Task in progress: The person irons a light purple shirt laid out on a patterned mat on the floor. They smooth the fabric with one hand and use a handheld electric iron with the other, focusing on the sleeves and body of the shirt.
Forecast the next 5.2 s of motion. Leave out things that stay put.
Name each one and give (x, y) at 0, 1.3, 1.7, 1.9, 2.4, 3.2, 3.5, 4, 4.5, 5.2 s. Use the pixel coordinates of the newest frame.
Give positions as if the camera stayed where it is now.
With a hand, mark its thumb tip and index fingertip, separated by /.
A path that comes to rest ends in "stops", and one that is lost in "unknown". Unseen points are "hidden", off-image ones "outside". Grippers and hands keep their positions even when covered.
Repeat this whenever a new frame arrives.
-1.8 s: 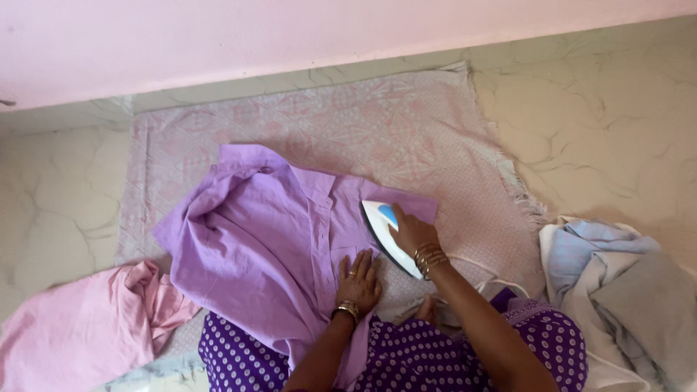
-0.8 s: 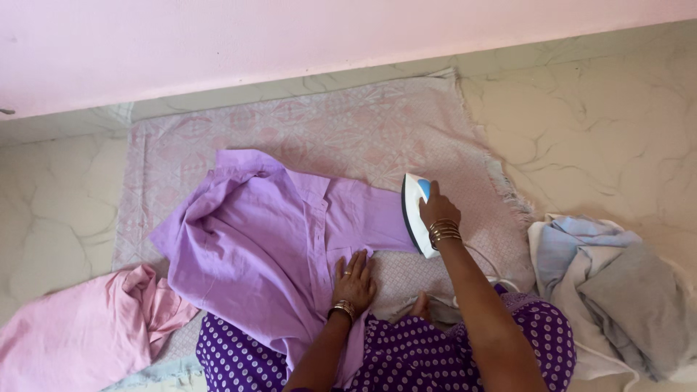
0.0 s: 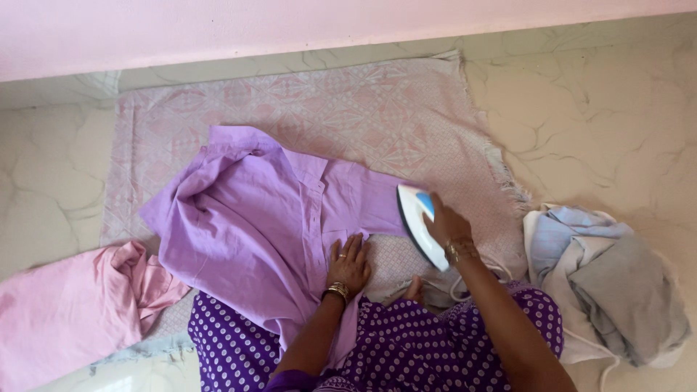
white and blue electric iron: (423, 225) (433, 262) (441, 227) (445, 209) (444, 204) (449, 227) (468, 219) (447, 234) (446, 231) (442, 224)
left hand: (366, 264)/(366, 243) (367, 268)/(368, 247) (369, 266)/(369, 245) (371, 265)/(370, 245) (371, 263)/(369, 243) (381, 244)/(378, 226) (461, 253)/(451, 212) (428, 213)/(412, 179) (436, 250)/(421, 211) (413, 252)/(405, 227)
right hand: (424, 216)/(434, 194) (437, 254)/(439, 229) (446, 217)/(452, 195) (450, 198)/(457, 178) (448, 194)/(454, 172) (455, 224)/(463, 204) (480, 214)/(465, 206) (463, 222)/(454, 220) (459, 221)/(449, 221) (445, 217)/(456, 203)

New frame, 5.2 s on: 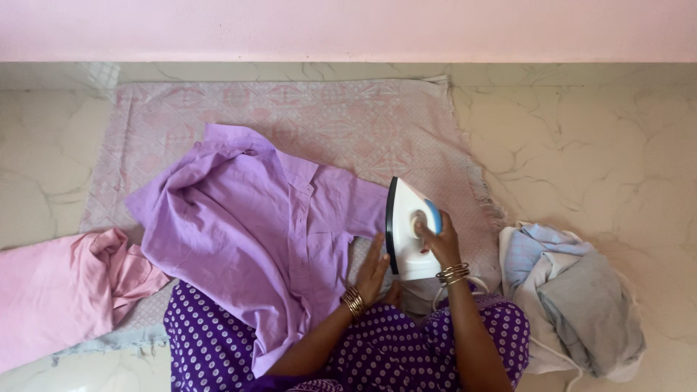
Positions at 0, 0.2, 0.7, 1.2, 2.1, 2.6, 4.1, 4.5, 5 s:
white and blue electric iron: (414, 232) (404, 240) (400, 240) (397, 246) (396, 255) (398, 251) (388, 221) (390, 185) (401, 210)
left hand: (386, 256)/(379, 233) (362, 250)/(354, 228) (352, 262)/(348, 238) (354, 222)/(366, 209) (344, 228)/(364, 202) (358, 233)/(368, 209) (360, 261)/(356, 238) (361, 263)/(357, 239) (359, 267)/(358, 243)
right hand: (417, 224)/(428, 213) (402, 236)/(419, 211) (405, 238)/(414, 212) (407, 253)/(414, 231) (404, 254)/(408, 249) (409, 250)/(408, 246) (393, 211)/(399, 197) (395, 175)/(400, 163) (408, 202)/(414, 189)

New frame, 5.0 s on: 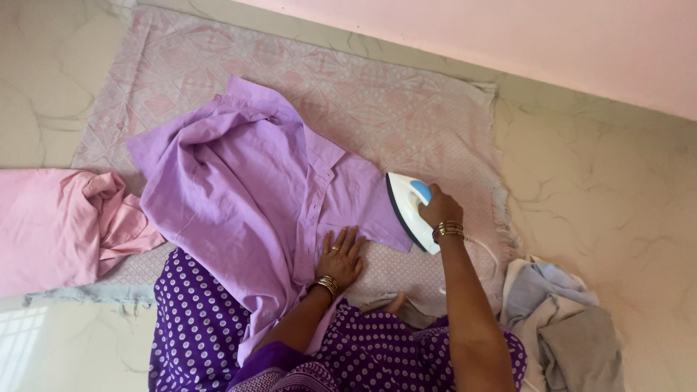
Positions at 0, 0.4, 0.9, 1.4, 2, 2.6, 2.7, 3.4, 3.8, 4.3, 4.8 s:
white and blue electric iron: (413, 210) (429, 237) (421, 243) (389, 218) (386, 207) (426, 244) (415, 241) (424, 241) (422, 260) (413, 240) (393, 204)
right hand: (422, 204)/(430, 192) (437, 231)/(449, 219) (423, 236)/(440, 212) (391, 208)/(404, 185) (389, 195)/(403, 173) (432, 226)/(453, 212) (419, 221)/(441, 206) (432, 223)/(453, 209) (426, 252)/(441, 229) (415, 230)/(425, 207) (393, 193)/(403, 169)

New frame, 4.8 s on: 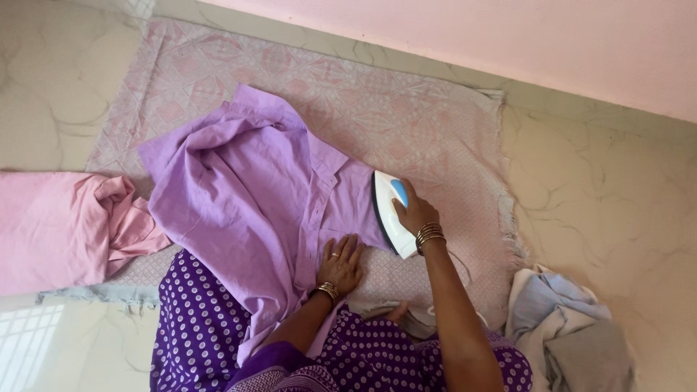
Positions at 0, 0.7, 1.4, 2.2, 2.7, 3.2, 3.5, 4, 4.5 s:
white and blue electric iron: (394, 212) (408, 266) (451, 252) (457, 252) (454, 251) (451, 245) (375, 227) (362, 189) (367, 231)
left hand: (359, 266)/(360, 242) (346, 261)/(342, 236) (352, 261)/(354, 240) (337, 237)/(341, 239) (352, 246)/(351, 247) (356, 264)/(352, 239) (348, 260)/(345, 236) (346, 253)/(345, 234) (342, 262)/(344, 239)
right hand: (394, 201)/(405, 178) (409, 261)/(415, 234) (460, 234)/(481, 224) (463, 236)/(483, 226) (462, 235)/(483, 225) (454, 232)/(477, 215) (375, 218)/(388, 192) (363, 173)/(376, 152) (365, 219)/(372, 192)

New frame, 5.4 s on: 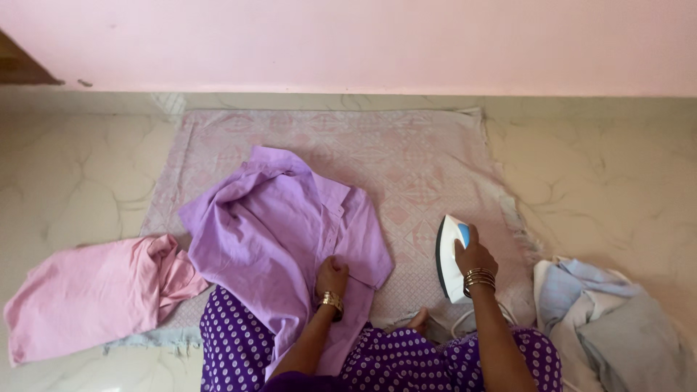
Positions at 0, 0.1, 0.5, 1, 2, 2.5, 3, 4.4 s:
white and blue electric iron: (455, 258) (452, 258) (455, 251) (483, 237) (353, 249) (353, 241) (362, 202) (452, 232)
light purple shirt: (288, 245) (287, 246) (289, 238) (292, 236) (269, 250) (262, 242) stops
left hand: (343, 262)/(333, 255) (345, 258)/(338, 260) (358, 243)/(351, 243) (428, 245)/(426, 240) (315, 314)/(309, 299) (322, 315)/(304, 279) (326, 314)/(302, 278) (318, 312)/(297, 280)
right hand: (455, 241)/(472, 225) (454, 241)/(472, 225) (459, 240)/(479, 224) (481, 246)/(497, 245) (323, 239)/(342, 217) (321, 230)/(340, 209) (334, 185)/(350, 168) (423, 247)/(436, 241)

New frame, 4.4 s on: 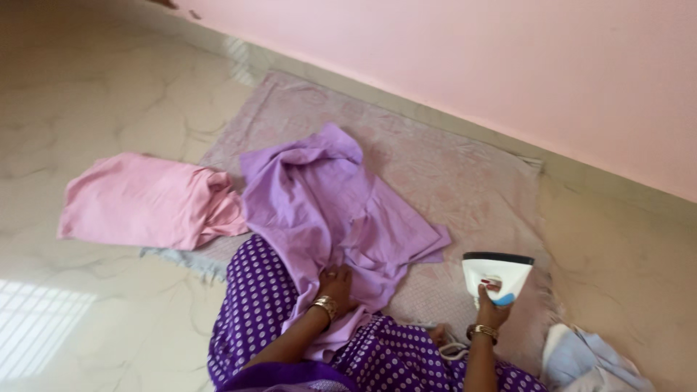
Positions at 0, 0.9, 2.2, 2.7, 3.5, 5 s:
light purple shirt: (328, 221) (329, 220) (343, 240) (345, 247) (339, 274) (361, 237)
left hand: (360, 305)/(348, 269) (359, 266)/(350, 247) (377, 260)/(371, 250) (389, 269)/(384, 254) outside/(410, 377) (415, 325)/(419, 317)
right hand: (480, 279)/(495, 278) (375, 296)/(381, 282) (412, 296)/(420, 286) (419, 294)/(428, 286) (378, 270)/(378, 253) (457, 224)/(457, 213)

